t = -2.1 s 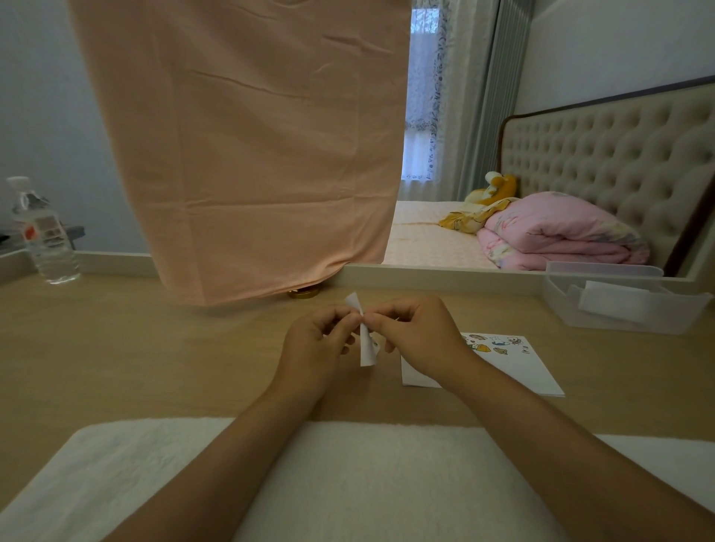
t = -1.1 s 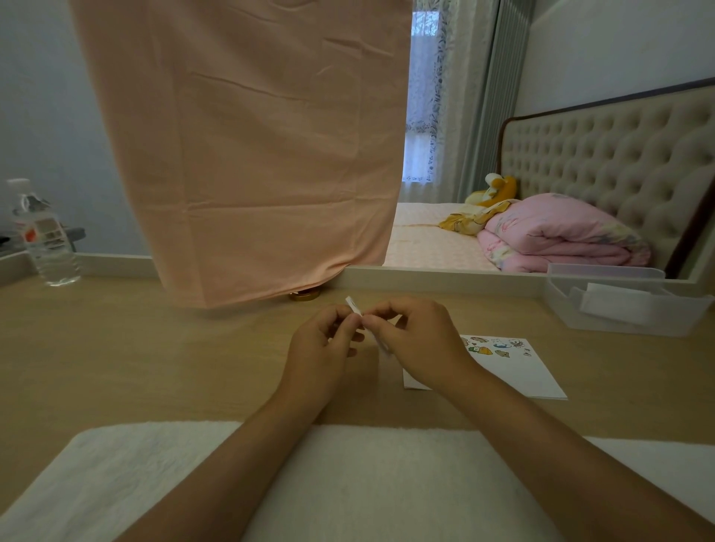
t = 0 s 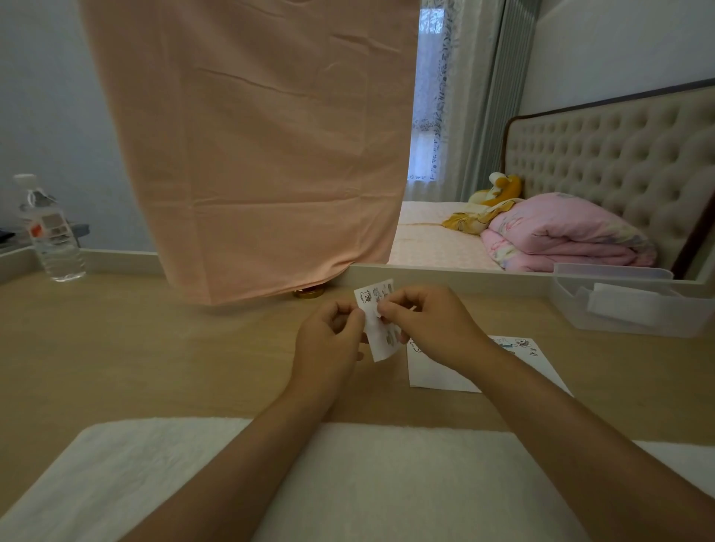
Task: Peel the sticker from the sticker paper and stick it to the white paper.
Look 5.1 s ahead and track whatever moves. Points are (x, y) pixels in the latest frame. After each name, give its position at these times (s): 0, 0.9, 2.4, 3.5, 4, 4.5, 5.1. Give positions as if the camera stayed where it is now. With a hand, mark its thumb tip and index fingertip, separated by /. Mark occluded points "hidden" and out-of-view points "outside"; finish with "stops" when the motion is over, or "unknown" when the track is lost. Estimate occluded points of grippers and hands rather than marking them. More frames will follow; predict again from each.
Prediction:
cartoon sticker sheet: (380, 321) (386, 327) (391, 367) (384, 359) (381, 358) (385, 368) (392, 383)
small blue and yellow sticker: hidden hidden (366, 361) (351, 353) (352, 354) (353, 354) (357, 375)
left hand: (356, 312)/(365, 309) (378, 323)/(377, 295) (364, 340)/(387, 319) (357, 305)/(365, 320) (358, 306)/(354, 318) (343, 303)/(350, 319) (360, 315)/(371, 332)
right hand: (383, 303)/(378, 310) (382, 302)/(380, 303) (381, 311)/(376, 319) (384, 297)/(381, 302) (377, 303)/(378, 317) (389, 314)/(387, 324) (376, 318)/(373, 322)

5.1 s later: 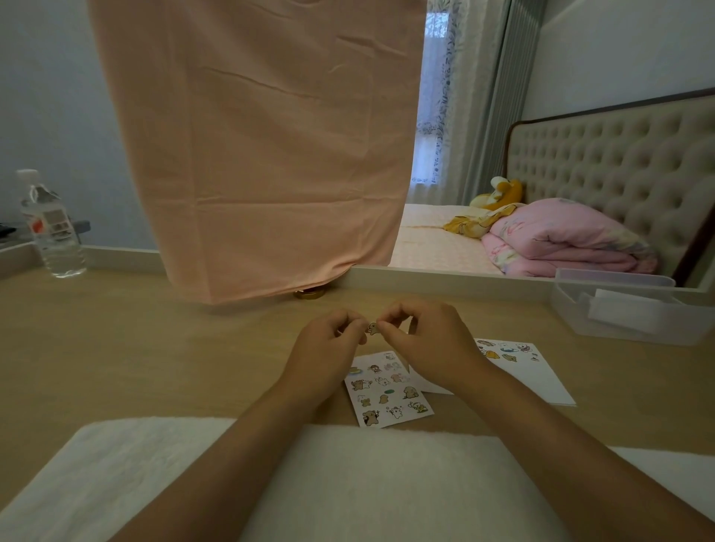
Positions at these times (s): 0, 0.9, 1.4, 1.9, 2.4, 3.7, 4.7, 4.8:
small tan cartoon animal sticker: (372, 329) (501, 327) (513, 353) (508, 359) (510, 359) (516, 359) hidden hidden
left hand: (362, 317)/(372, 334) (476, 312)/(486, 309) (520, 360)/(515, 348) (520, 361)/(515, 348) (520, 361)/(519, 345) (521, 363)/(514, 345) (521, 362)/(505, 326) (521, 363)/(505, 325)
right hand: (378, 320)/(375, 324) (517, 322)/(520, 332) (528, 347)/(553, 353) (524, 353)/(534, 362) (526, 353)/(533, 362) (542, 364)/(518, 353) (536, 370)/(516, 342) (545, 371)/(522, 343)

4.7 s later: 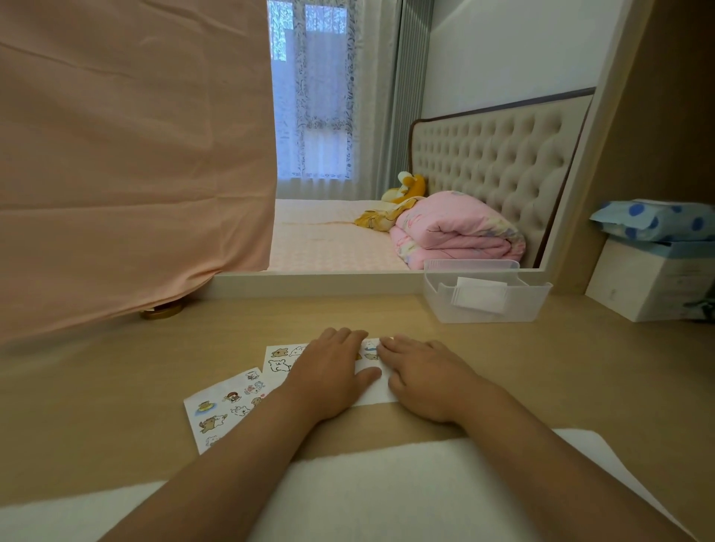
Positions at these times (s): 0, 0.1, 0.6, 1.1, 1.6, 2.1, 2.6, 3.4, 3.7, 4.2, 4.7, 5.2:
cartoon sticker sheet: (234, 410) (234, 410) (234, 410) (234, 410) (234, 410) (234, 410) (234, 410) (197, 399) (210, 371) (199, 379) (180, 375) (176, 364)
small blue and yellow sticker: (206, 408) (206, 408) (206, 408) (206, 408) (206, 408) (206, 408) (195, 394) (178, 370) (195, 349) hidden hidden hidden
left hand: (378, 362)/(367, 325) (378, 363)/(367, 325) (379, 366)/(371, 345) (372, 366)/(360, 331) (359, 366)/(348, 329) (333, 359)/(307, 339) (217, 370)/(224, 345) (201, 396)/(195, 353) (177, 355)/(183, 357) (186, 347)/(204, 355) (181, 341)/(195, 338) (181, 335)/(199, 331)
right hand: (390, 369)/(377, 341) (398, 369)/(382, 341) (390, 367)/(381, 336) (389, 360)/(381, 332) (373, 362)/(365, 331) (367, 363)/(369, 324) (239, 379)/(231, 352) (217, 381)/(221, 319) (229, 359)/(256, 298) (193, 347)/(195, 333) (191, 328)/(186, 321) (185, 323)/(187, 321)

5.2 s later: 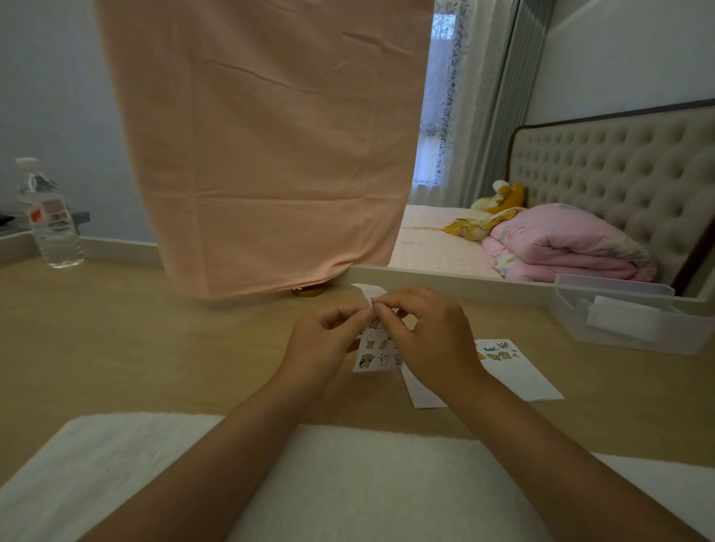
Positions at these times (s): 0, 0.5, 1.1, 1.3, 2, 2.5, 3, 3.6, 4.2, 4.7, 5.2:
cartoon sticker sheet: (378, 333) (373, 341) (377, 331) (374, 329) (378, 330) (383, 331) (369, 343) (363, 347) (384, 343) (385, 321) (385, 284)
left hand: (369, 310)/(379, 310) (366, 314)/(374, 314) (363, 309)/(374, 309) (360, 306)/(371, 305) (354, 305)/(363, 306) (373, 312)/(369, 298) (356, 316)/(369, 301) (359, 315)/(377, 303) (375, 314)/(383, 298) (373, 305)/(379, 290) (376, 305)/(385, 295)
right hand: (381, 301)/(372, 300) (378, 304)/(369, 303) (373, 309)/(372, 303) (370, 305)/(370, 296) (368, 303)/(365, 300) (378, 297)/(371, 292) (380, 298)/(373, 308) (377, 307)/(371, 310) (384, 303)/(381, 302) (373, 299)/(386, 306) (384, 289)/(381, 295)

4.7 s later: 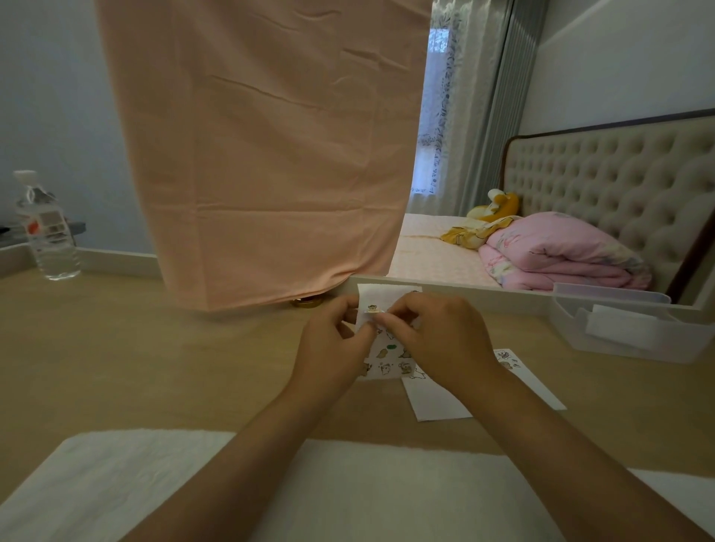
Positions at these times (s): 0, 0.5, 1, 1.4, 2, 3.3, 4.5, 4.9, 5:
cartoon sticker sheet: (387, 333) (386, 296) (383, 302) (393, 307) (392, 332) (380, 308) (366, 359) stops
small blue and yellow sticker: (373, 311) (383, 315) (379, 325) (383, 328) (386, 340) (380, 332) (373, 337) (374, 339) (377, 342)
left hand: (375, 317)/(380, 302) (378, 317)/(386, 306) (363, 326)/(377, 308) (371, 324)/(376, 307) (377, 323)/(388, 323) (367, 313)/(370, 310) (371, 327)/(372, 337) (369, 335)/(376, 342) (370, 335)/(379, 346)
right hand: (375, 311)/(387, 317) (385, 301)/(382, 306) (379, 318)/(382, 319) (383, 326)/(385, 326) (386, 341)/(388, 342) (376, 331)/(381, 334) (402, 345)/(369, 333) (377, 342)/(373, 333) (379, 345)/(377, 344)

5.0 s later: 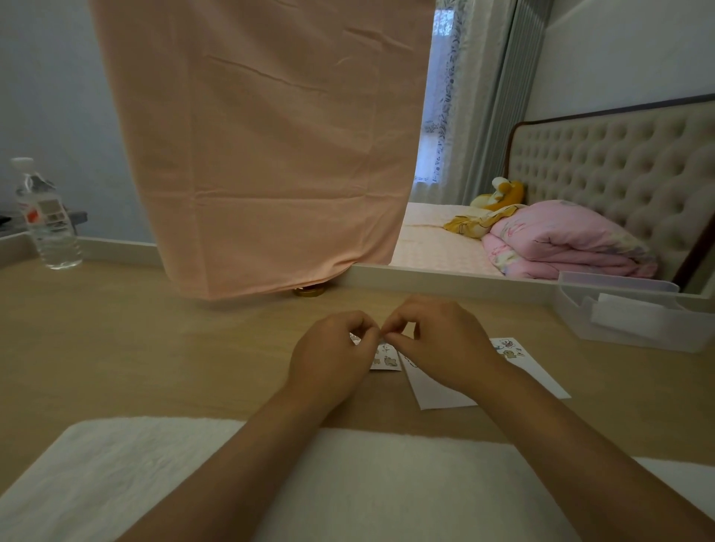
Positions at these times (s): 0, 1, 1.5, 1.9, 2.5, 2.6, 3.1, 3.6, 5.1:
cartoon sticker sheet: (377, 353) (377, 353) (377, 353) (377, 353) (377, 353) (377, 353) (377, 353) (377, 353) (388, 369)
white paper decorated with stickers: (483, 371) (483, 371) (483, 371) (483, 371) (483, 371) (483, 371) (491, 370) (495, 373) (516, 381)
small blue and yellow sticker: (380, 331) (432, 330) (424, 372) (420, 376) (421, 373) (421, 372) (423, 370) (423, 372) hidden
left hand: (373, 324)/(382, 334) (406, 337)/(412, 329) (405, 354)/(413, 347) (405, 351)/(413, 345) (417, 364)/(415, 345) (416, 363)/(416, 342) (418, 364)/(417, 368) (425, 384)/(421, 378) (393, 365)/(386, 336)
right hand: (382, 333)/(380, 333) (440, 329)/(440, 337) (424, 369)/(431, 373) (416, 369)/(426, 374) (422, 371)/(434, 352) (430, 368)/(432, 354) (443, 379)/(418, 366) (442, 377)/(416, 359) (427, 366)/(415, 337)

